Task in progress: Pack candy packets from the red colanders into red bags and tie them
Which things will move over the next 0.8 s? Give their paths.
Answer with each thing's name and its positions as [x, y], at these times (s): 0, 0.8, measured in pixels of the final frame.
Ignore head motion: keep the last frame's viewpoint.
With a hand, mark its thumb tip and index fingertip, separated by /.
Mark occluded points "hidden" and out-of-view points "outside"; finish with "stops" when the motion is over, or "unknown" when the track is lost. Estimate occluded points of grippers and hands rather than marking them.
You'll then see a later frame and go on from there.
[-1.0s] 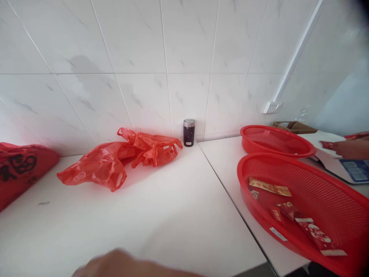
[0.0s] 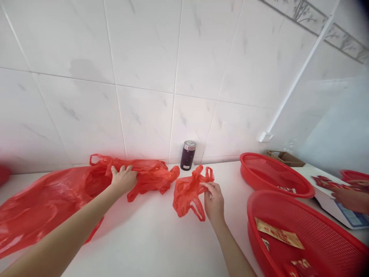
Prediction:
small red plastic bag: [189, 193] [178, 213]
left hand: [139, 178]/[138, 172] [151, 201]/[151, 204]
right hand: [208, 192]/[200, 185] [229, 210]/[231, 217]

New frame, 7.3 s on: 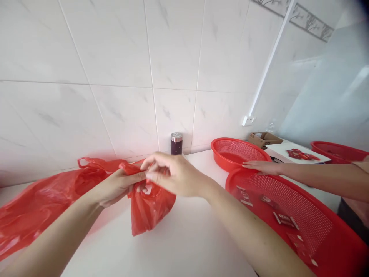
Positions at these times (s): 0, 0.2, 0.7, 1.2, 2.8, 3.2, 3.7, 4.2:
small red plastic bag: [151, 204] [145, 207] [154, 212] [160, 214] [164, 207] [169, 214] [99, 248] outside
left hand: [152, 172]/[150, 180] [149, 187]/[154, 189] [137, 197]/[151, 199] [124, 248]/[142, 237] [142, 207]/[138, 215] [166, 210]/[167, 201] unknown
right hand: [150, 178]/[143, 173] [156, 162]/[150, 156] [152, 189]/[149, 192] [179, 169]/[179, 169] [185, 183]/[181, 182] [181, 183]/[180, 179] [167, 190]/[164, 185] [175, 189]/[165, 190]

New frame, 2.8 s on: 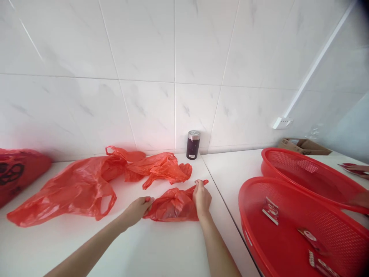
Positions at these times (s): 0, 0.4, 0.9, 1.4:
small red plastic bag: [175, 206] [179, 215] [111, 234] outside
left hand: [154, 201]/[149, 208] [176, 210]/[178, 200] unknown
right hand: [198, 184]/[194, 183] [194, 184]/[193, 179] [179, 189]/[176, 183] [188, 191]/[177, 190]

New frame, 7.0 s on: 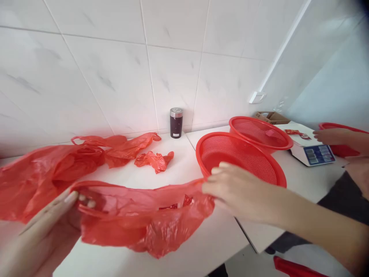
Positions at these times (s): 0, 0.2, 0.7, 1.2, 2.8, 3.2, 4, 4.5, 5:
small red plastic bag: [147, 219] [131, 208] [159, 172] [142, 205] [151, 201] [149, 205] [155, 180] [155, 189] [156, 190]
left hand: [80, 188]/[86, 204] [63, 175]/[54, 199] [84, 138]/[103, 146] [161, 162]/[161, 166] [110, 241]/[129, 211] [137, 184]/[146, 180] unknown

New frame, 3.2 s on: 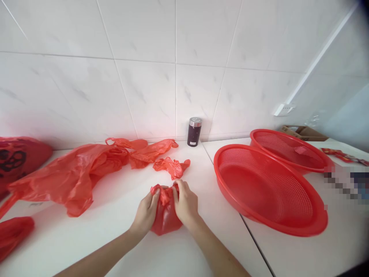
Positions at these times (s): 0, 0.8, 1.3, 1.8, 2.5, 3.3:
small red plastic bag: [165, 210] [171, 186] [171, 195] [173, 196] [173, 192] [167, 191]
right hand: [178, 185]/[176, 181] [186, 171]/[185, 170] [191, 177]/[187, 178] [191, 183]/[186, 176] [193, 184]/[186, 176] [190, 179]/[193, 180]

